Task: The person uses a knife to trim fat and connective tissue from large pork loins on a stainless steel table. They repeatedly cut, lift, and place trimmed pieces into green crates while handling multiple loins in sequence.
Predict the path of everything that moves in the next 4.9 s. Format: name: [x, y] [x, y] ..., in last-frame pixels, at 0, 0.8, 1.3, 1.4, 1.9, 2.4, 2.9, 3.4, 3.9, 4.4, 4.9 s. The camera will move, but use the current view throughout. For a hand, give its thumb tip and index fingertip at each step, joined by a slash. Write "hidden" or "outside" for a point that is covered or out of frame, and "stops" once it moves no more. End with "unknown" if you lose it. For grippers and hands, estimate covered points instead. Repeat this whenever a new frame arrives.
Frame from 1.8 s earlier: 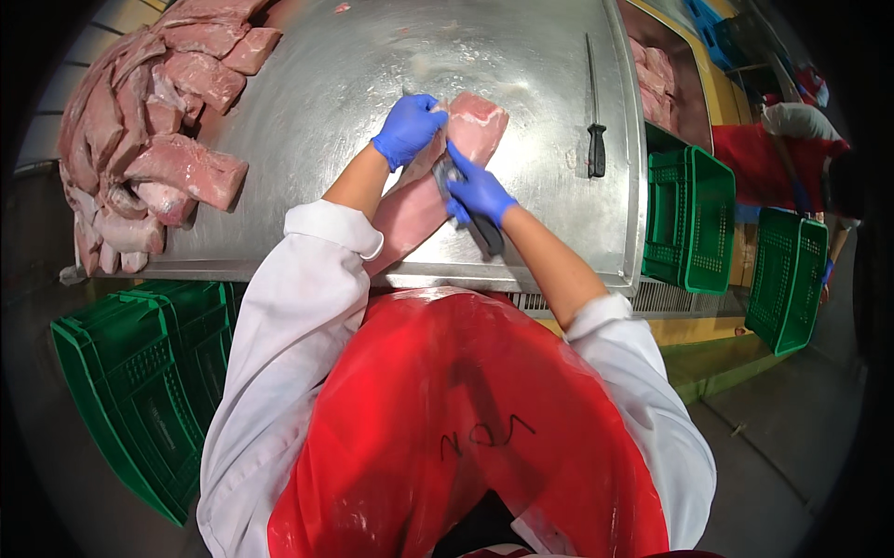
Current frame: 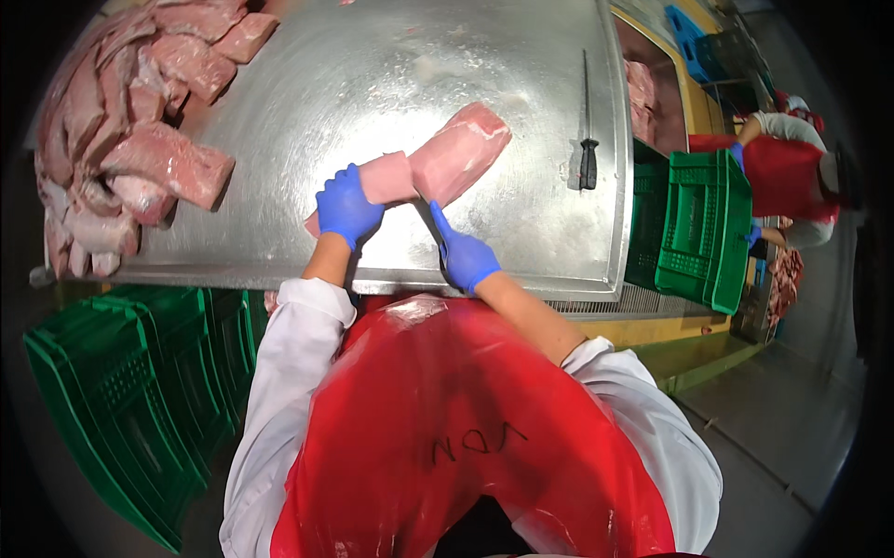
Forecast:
large black-handled knife: [434, 230] [581, 264] [607, 290] [609, 284] [607, 269] [530, 200] [487, 209] [648, 158] [583, 224] [619, 265] [606, 261]
honing steel with black handle: [587, 126] [587, 126] [587, 126] [587, 126] [542, 149] [524, 225] [560, 205] [561, 228] [596, 240] [570, 118] [613, 142]
pink pork loin: [366, 188] [460, 161] [561, 95] [644, 60] hidden hidden hidden hidden hidden hidden hidden
cut half of pork loin: [460, 153] [675, 51] hidden hidden hidden hidden hidden hidden hidden hidden hidden
left hand: [379, 197]/[355, 174] [491, 142]/[473, 92] [563, 67]/[558, 71] [626, 46]/[613, 46] [519, 184]/[516, 184] [478, 270]/[463, 262] [512, 259]/[518, 274] [490, 278]/[473, 260] [496, 304]/[489, 287] [530, 163]/[521, 150] [538, 128]/[524, 93]
right hand: [445, 244]/[438, 200] [574, 301]/[596, 266] [596, 317]/[615, 291] [601, 309]/[620, 283] [594, 293]/[613, 268] [547, 227]/[540, 191] [532, 244]/[530, 208] [637, 195]/[627, 196] [591, 264]/[589, 258] [615, 279]/[611, 288] [602, 277]/[597, 289]

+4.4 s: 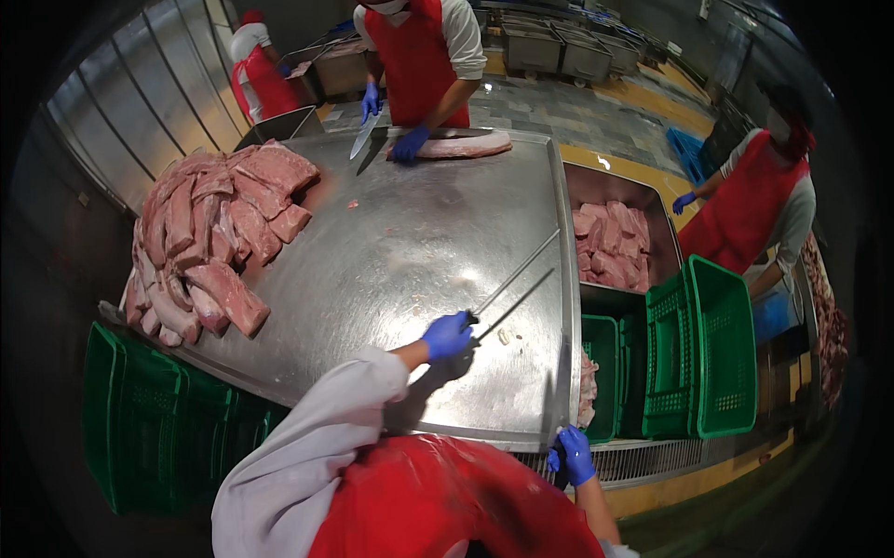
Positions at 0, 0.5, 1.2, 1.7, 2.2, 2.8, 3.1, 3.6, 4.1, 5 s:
large black-handled knife: [563, 416] [550, 414] [489, 399] [473, 391] [484, 392] [505, 361] [485, 344] [458, 273] [450, 309] [441, 326]
honing steel with black handle: [500, 289] [561, 301] stops
long fat-covered pork loin: [179, 216] [179, 216] [179, 208] [162, 191] [303, 235] [410, 339] [400, 330] [411, 331] [409, 332] [396, 311]
left hand: [474, 333]/[470, 324] [485, 304]/[477, 276] [185, 236]/[177, 228] [153, 173]/[157, 171] [267, 238]/[283, 234] [442, 288]/[421, 260] [417, 271]/[413, 253] [433, 278]/[425, 247] [435, 280]/[423, 251] [398, 292]/[383, 259]
right hand: [559, 429]/[557, 439] [546, 429]/[541, 441] [480, 423]/[473, 429] [463, 414]/[460, 421] [471, 411]/[468, 418] [498, 378]/[493, 385] [477, 356]/[479, 354] [458, 284]/[468, 262] [452, 313]/[460, 290] [438, 345]/[454, 318]

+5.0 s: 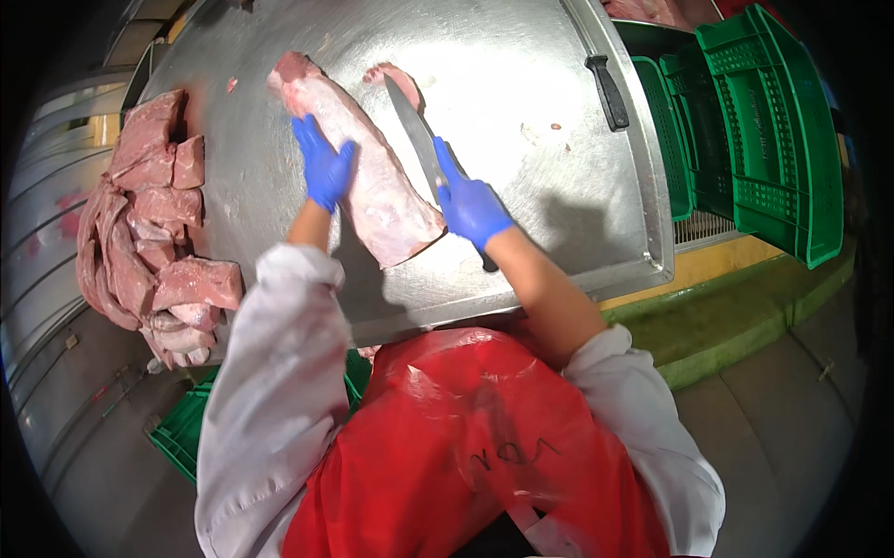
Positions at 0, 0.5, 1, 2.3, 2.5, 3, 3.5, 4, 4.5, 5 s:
large black-handled knife: [426, 156] [400, 163] [429, 271] [383, 196] [474, 214] [624, 251] [524, 155] [511, 204] [650, 283] [548, 182]
long fat-covered pork loin: [358, 165] [362, 163] [359, 155] [319, 169] [337, 167] [332, 162] [332, 162] [339, 172] [323, 122] [375, 194]
short pork trimming: [397, 80] [397, 80] [397, 80] [397, 80] [397, 80] [417, 102] [335, 346] hidden hidden hidden
long curved pork trimming: hidden hidden hidden [378, 178] [378, 178] [387, 203] [322, 368] hidden hidden hidden
left hand: [345, 140]/[299, 115] [366, 167]/[318, 139] [355, 154]/[317, 122] [307, 200]/[292, 181] [346, 179]/[299, 150] [436, 153]/[429, 93] [349, 332]/[339, 318] [311, 216]/[288, 204] [349, 76]/[344, 73] [432, 154]/[424, 149]
right hand: [437, 185]/[438, 135] [415, 171]/[391, 129] [444, 287]/[436, 242] [390, 211]/[392, 166] [481, 241]/[493, 190] [617, 288]/[642, 243] [534, 197]/[532, 134] [532, 244]/[528, 181] [638, 321]/[666, 278] [548, 216]/[562, 162]

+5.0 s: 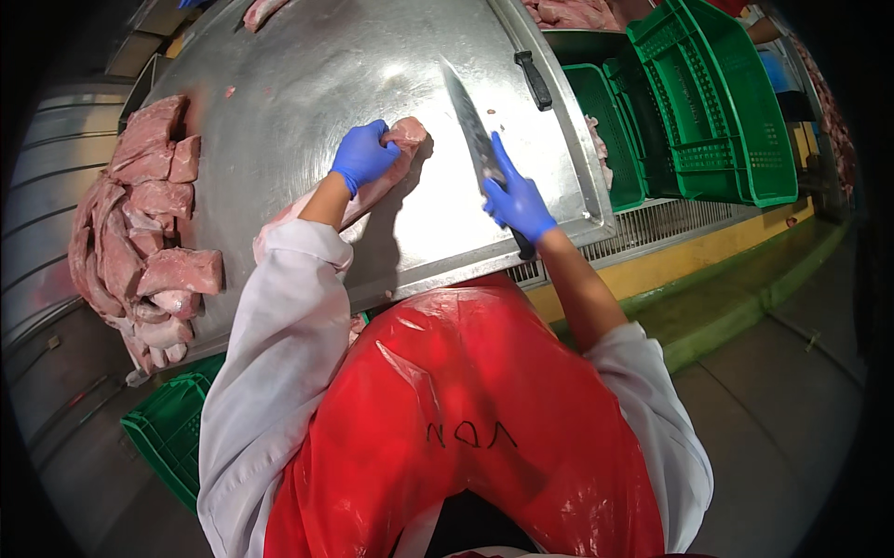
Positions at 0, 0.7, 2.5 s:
large black-handled knife: [483, 153] [497, 152] [515, 181]
long fat-covered pork loin: [346, 193] [346, 188] [325, 204]
left hand: [389, 141]/[384, 139] [391, 139]/[380, 130] [385, 157]/[367, 160]
right hand: [485, 181]/[495, 137] [490, 170]/[505, 131] [512, 204]/[523, 165]

